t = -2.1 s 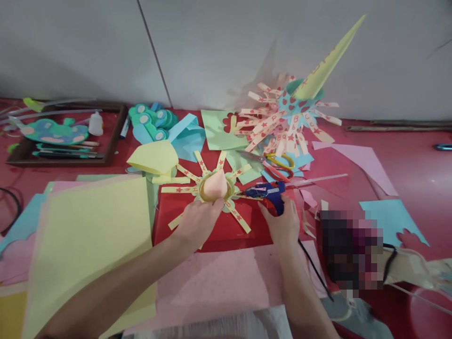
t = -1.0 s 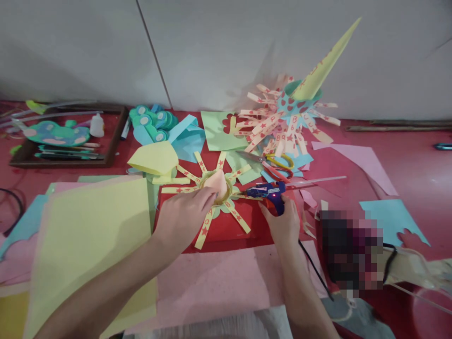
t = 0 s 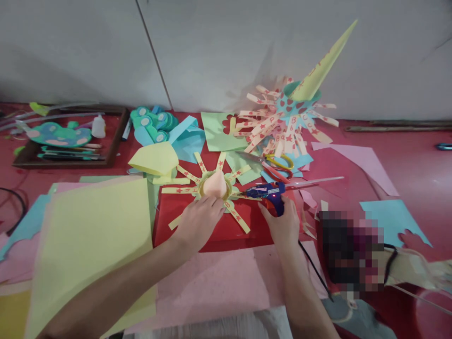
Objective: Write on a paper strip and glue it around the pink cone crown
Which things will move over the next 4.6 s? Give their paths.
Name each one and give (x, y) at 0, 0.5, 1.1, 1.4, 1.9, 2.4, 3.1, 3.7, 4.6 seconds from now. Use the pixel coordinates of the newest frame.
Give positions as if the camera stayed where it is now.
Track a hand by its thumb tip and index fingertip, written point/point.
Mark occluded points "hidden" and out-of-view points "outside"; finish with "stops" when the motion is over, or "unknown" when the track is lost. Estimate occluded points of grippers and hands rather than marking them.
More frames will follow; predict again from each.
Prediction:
blue hot glue gun: (269, 193) (274, 193) (279, 192) (279, 192) (284, 192) (278, 192) (264, 195) (256, 197) (253, 198)
left hand: (221, 207)/(217, 212) (214, 171)/(221, 163) (212, 163)/(215, 162) (215, 161)/(218, 158) (208, 158)/(212, 156) (207, 173)/(208, 171) (213, 173)/(213, 172) (217, 201)/(213, 211) (216, 200)/(211, 209)
right hand: (262, 202)/(276, 196) (264, 201)/(280, 195) (269, 202)/(283, 196) (269, 201)/(283, 196) (273, 201)/(287, 196) (268, 201)/(283, 196) (260, 204)/(273, 197) (255, 206)/(266, 198) (254, 208)/(262, 200)

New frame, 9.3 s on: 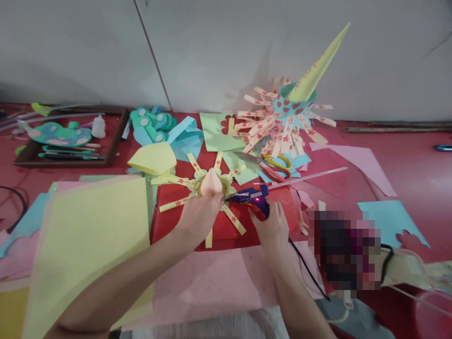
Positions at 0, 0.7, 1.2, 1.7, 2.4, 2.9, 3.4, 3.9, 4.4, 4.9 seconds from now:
blue hot glue gun: (253, 198) (273, 193) (278, 192) (289, 191) (281, 191) (269, 193) (264, 195) (254, 198) (250, 198) (248, 198)
right hand: (253, 206)/(262, 200) (264, 203)/(279, 199) (265, 203)/(282, 198) (273, 200)/(291, 198) (267, 200)/(282, 197) (259, 202)/(274, 197) (258, 204)/(270, 198) (254, 208)/(262, 202) (250, 209)/(258, 200) (251, 209)/(258, 201)

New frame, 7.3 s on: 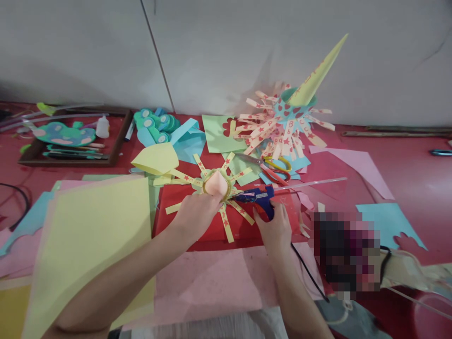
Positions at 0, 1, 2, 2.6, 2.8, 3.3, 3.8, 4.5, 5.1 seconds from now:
left hand: (219, 202)/(214, 208) (220, 202)/(216, 208) (211, 204)/(215, 203) (199, 206)/(214, 200) (200, 206)/(213, 202) (207, 206)/(213, 204) (209, 205)/(217, 201) (217, 206)/(217, 203) (217, 177)/(222, 173)

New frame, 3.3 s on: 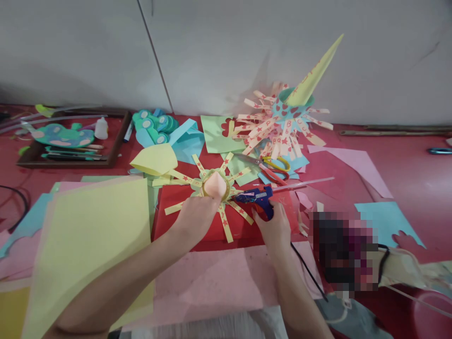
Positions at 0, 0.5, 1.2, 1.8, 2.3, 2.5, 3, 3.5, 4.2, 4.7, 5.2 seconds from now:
pink cone crown with yellow strips: (215, 186) (216, 186) (216, 186) (216, 189) (213, 187) (212, 188) (211, 183) (212, 187) (195, 171) (201, 178) (200, 180)
blue hot glue gun: (258, 198) (258, 198) (259, 198) (265, 195) (268, 194) (270, 194) (271, 195) (270, 195) (278, 193) (283, 192) (282, 193)
left hand: (206, 206)/(212, 205) (208, 205)/(216, 202) (216, 206)/(216, 203) (216, 177)/(221, 173) (212, 174)/(213, 173) (211, 174)/(210, 164) (217, 199)/(211, 202) (209, 175)/(209, 171) (170, 171)/(172, 160) (210, 175)/(214, 159) (194, 163)/(201, 151)
right hand: (254, 208)/(265, 202) (255, 207)/(265, 203) (255, 206)/(266, 203) (260, 206)/(272, 201) (261, 205)/(274, 200) (262, 204)/(275, 201) (263, 205)/(275, 201) (262, 204)/(274, 201) (266, 203)/(280, 199) (271, 202)/(285, 199) (271, 202)/(284, 199)

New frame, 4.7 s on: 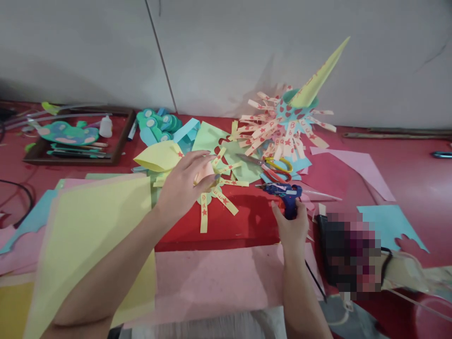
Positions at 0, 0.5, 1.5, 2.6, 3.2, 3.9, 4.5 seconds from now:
pink cone crown with yellow strips: (205, 177) (204, 179) (210, 176) (211, 176) (211, 175) (219, 177) (220, 175)
blue hot glue gun: (285, 193) (285, 193) (283, 194) (284, 194) (283, 194) (282, 193) (262, 194)
left hand: (214, 174)/(217, 159) (198, 162)/(205, 151) (211, 169)/(213, 161) (215, 189)/(209, 194) (214, 174)/(208, 165) (222, 190)/(214, 191) (215, 191)/(212, 200)
right hand: (273, 202)/(287, 200) (273, 202)/(286, 200) (271, 203)/(285, 200) (271, 203)/(285, 201) (271, 203)/(285, 201) (270, 203)/(285, 200) (257, 205)/(268, 198)

